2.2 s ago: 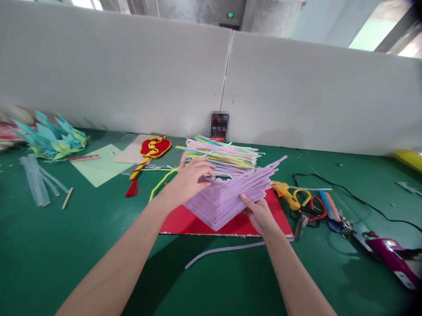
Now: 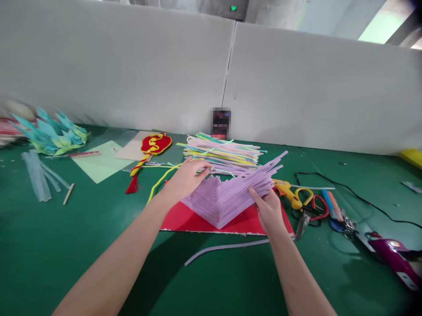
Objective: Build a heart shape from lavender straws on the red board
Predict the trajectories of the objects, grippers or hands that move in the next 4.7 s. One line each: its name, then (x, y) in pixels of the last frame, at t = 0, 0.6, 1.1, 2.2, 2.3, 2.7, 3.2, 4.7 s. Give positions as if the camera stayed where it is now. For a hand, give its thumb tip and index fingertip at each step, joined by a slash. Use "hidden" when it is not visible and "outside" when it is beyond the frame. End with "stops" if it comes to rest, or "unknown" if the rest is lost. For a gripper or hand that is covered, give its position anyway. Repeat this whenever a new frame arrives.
single lavender straw: (228, 247) (228, 247) (228, 247) (228, 247) (228, 247) (228, 247) (228, 247) (250, 197)
left hand: (210, 170)/(214, 171) (212, 178)/(216, 179) (212, 168)/(213, 177) (217, 168)/(219, 179) (215, 167)/(219, 173) (199, 174)/(205, 164) (187, 198)/(188, 185) (184, 189)/(183, 188)
right hand: (250, 188)/(253, 180) (250, 192)/(251, 186) (252, 190)/(254, 182) (252, 186)/(253, 179) (250, 187)/(251, 180) (247, 188)/(252, 185) (254, 199)/(259, 189) (244, 195)/(245, 198)

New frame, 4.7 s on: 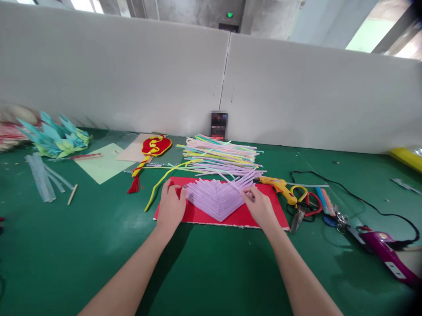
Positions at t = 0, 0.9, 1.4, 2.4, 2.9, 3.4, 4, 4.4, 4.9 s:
heart-shaped panel of lavender straws: (220, 200) (220, 200) (221, 203) (226, 206) (215, 189) (222, 183) (218, 184) stops
single lavender straw: (247, 194) (252, 194) (252, 191) (252, 188) (266, 186) (281, 184) (275, 180) (263, 186) (252, 187)
left hand: (184, 188)/(183, 187) (189, 197)/(183, 191) (187, 185)/(185, 190) (216, 193)/(212, 193) (204, 170)/(204, 168) (212, 173)/(210, 171) (207, 172)/(206, 170) (206, 169)/(204, 167) (214, 191)/(215, 188)
right hand: (241, 193)/(242, 196) (246, 189)/(243, 195) stops

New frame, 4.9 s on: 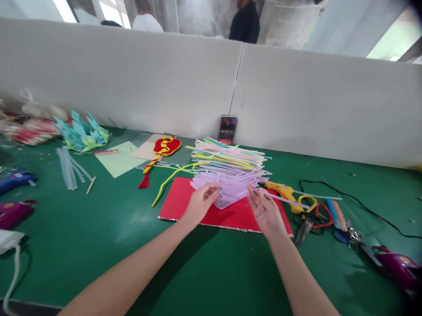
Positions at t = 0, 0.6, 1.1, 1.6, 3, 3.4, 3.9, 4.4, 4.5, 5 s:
single lavender straw: (257, 191) (228, 202) (226, 203) (225, 206) (224, 208) (224, 213) (223, 211) (223, 210) (222, 210) (222, 207)
left hand: (219, 192)/(220, 190) (221, 204)/(223, 202) (220, 204)/(222, 204) (221, 207)/(223, 207) (220, 210)/(222, 210) (219, 214)/(222, 216) (217, 213)/(221, 214) (217, 213)/(222, 214) (216, 212)/(222, 212) (214, 207)/(218, 208)
right hand: (259, 193)/(260, 191) (241, 197)/(239, 202) (229, 209)/(226, 203) (231, 207)/(225, 206) (230, 211)/(223, 211) (229, 215)/(221, 216) (228, 211)/(222, 214) (228, 211)/(223, 213) (228, 211)/(222, 212) (234, 205)/(228, 206)

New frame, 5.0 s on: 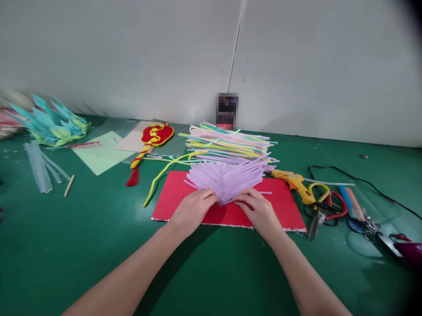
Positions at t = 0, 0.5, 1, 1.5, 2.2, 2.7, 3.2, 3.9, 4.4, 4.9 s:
single lavender straw: (225, 203) (224, 206) (227, 208) (226, 205) (226, 205) (225, 204) (226, 205) (226, 204) (226, 204) (226, 214)
left hand: (215, 203)/(220, 204) (220, 206)/(221, 206) (224, 208)/(222, 210) (221, 205)/(221, 205) (221, 205)/(222, 204) (220, 202)/(222, 205) (225, 206)/(223, 208) (224, 206)/(224, 206) (223, 206)/(225, 207) (224, 215)/(225, 216)
right hand: (238, 200)/(231, 201) (236, 202)/(231, 201) (233, 206)/(231, 207) (230, 207)/(230, 208) (231, 206)/(230, 206) (232, 206)/(231, 206) (233, 205)/(232, 208) (231, 207)/(229, 205) (232, 206)/(227, 205) (231, 213)/(226, 216)

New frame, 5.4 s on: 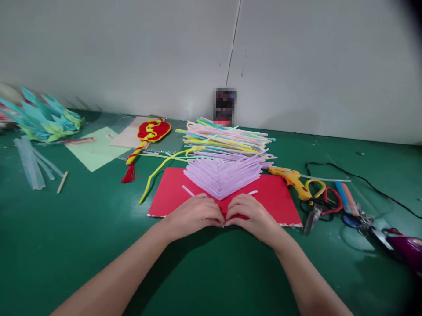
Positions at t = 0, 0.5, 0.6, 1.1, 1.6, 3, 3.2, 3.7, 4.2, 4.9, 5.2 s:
single lavender straw: (224, 225) (224, 226) (225, 228) (224, 215) (224, 207) (230, 220) (230, 220) (230, 223) stops
left hand: (224, 223)/(223, 228) (225, 224)/(224, 228) (225, 227)/(225, 231) (221, 212)/(222, 216) (223, 210)/(220, 211) (230, 225)/(225, 225) (229, 226)/(225, 226) (230, 228)/(227, 227) stops
right hand: (225, 222)/(226, 222) (225, 224)/(226, 226) (225, 225)/(226, 228) (230, 212)/(226, 212) (234, 200)/(231, 195) (244, 187)/(238, 183) (246, 186)/(240, 181) (252, 183)/(244, 180) (255, 180)/(246, 180) (258, 180)/(252, 185) (263, 179)/(255, 185)

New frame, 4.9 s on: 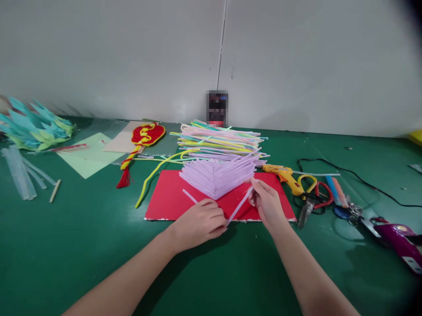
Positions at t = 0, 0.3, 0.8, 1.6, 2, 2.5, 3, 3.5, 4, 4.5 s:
single lavender straw: (228, 223) (227, 223) (228, 224) (227, 222) (227, 220) (219, 209) (218, 208) stops
left hand: (227, 228)/(224, 229) (227, 228)/(224, 229) (227, 229)/(225, 230) (227, 225)/(223, 226) (226, 224)/(223, 226) (219, 212)/(217, 212) (218, 210)/(216, 209) (215, 210)/(215, 210) stops
right hand: (251, 179)/(246, 183) (255, 177)/(249, 183) (254, 177)/(250, 188) (256, 176)/(256, 187) (256, 176)/(255, 187) (255, 176)/(255, 183) (229, 198)/(228, 197) (224, 205)/(218, 206) stops

